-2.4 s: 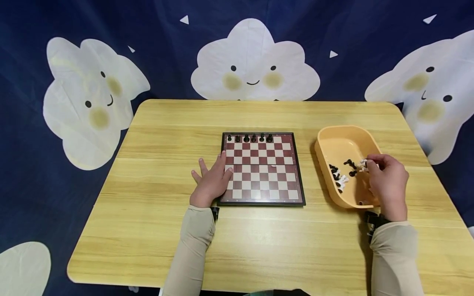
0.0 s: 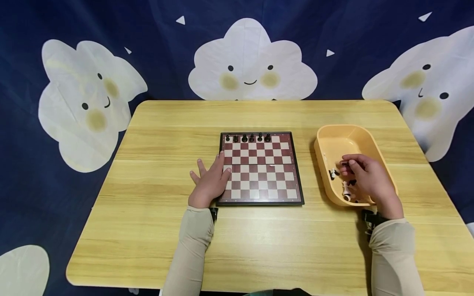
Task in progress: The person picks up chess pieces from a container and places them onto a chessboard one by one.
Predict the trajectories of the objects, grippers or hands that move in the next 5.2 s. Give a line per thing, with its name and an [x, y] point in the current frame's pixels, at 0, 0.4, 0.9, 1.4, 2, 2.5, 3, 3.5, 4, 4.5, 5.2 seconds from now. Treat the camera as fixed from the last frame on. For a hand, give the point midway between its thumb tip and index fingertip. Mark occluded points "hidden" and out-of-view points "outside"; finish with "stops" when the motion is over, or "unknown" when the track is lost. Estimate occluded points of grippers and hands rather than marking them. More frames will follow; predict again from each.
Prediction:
black chess piece: hidden hidden hidden hidden [332, 175] [334, 164] [344, 150] [282, 169] [280, 144] [277, 138] [277, 137]
right hand: [346, 160] [330, 173] [331, 174] [327, 178] [328, 178] [336, 168] [348, 153] [287, 170] [280, 140] [277, 137] [275, 137]

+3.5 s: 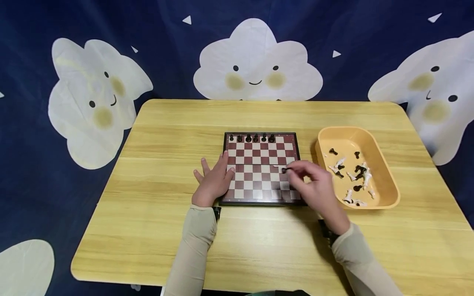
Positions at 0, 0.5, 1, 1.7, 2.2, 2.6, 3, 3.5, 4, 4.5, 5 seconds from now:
black chess piece: [286, 170] [284, 145] [281, 139] stops
black chess piece: hidden hidden hidden hidden hidden hidden hidden hidden hidden [325, 143] [287, 150]
right hand: [291, 171] [284, 141] [281, 137] [279, 137] [278, 143] [309, 156] [366, 166] [361, 183] unknown

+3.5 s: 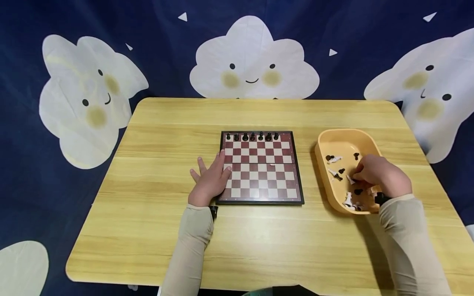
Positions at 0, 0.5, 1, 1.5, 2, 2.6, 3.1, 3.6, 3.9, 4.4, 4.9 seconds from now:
yellow plastic tub: [355, 171] [355, 171] [355, 171] [355, 171] [359, 167] [365, 165] stops
black chess piece: hidden hidden [321, 143] [284, 149] [285, 142] [298, 142] [298, 141] [292, 141] [288, 138] stops

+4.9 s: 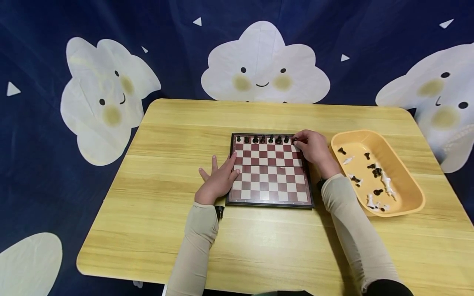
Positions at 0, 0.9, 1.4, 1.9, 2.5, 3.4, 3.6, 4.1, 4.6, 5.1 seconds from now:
black chess pawn: [341, 150] [341, 150] [341, 150] [341, 150] [349, 147] [310, 125] [297, 128] [258, 129] [240, 139] [238, 144]
right hand: [294, 139] [294, 140] [297, 146] [357, 139] [352, 153] [313, 129] [297, 134] [257, 135] [239, 138] [238, 142]

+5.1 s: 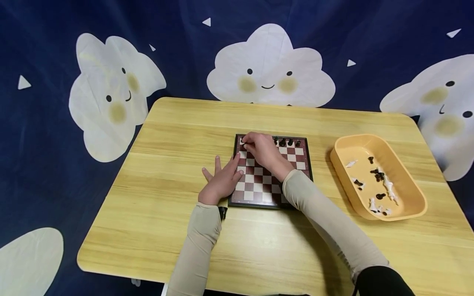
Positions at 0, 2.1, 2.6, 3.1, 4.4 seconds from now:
black chess pawn: hidden hidden hidden [355, 177] [369, 166]
right hand: [243, 143] [349, 164] [367, 183] [360, 181] [368, 171]

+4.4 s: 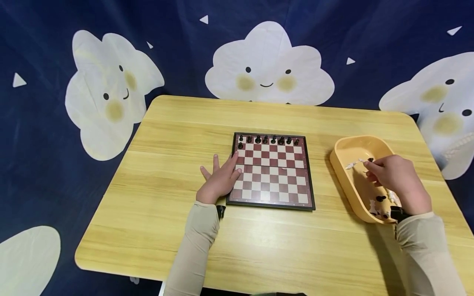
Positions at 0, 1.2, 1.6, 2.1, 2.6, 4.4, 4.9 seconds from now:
black chess pawn: [367, 164] [304, 147] [271, 148] [252, 147] [249, 146] stops
right hand: [367, 170] [305, 148] [268, 149] [252, 145] [248, 144] [371, 143] unknown

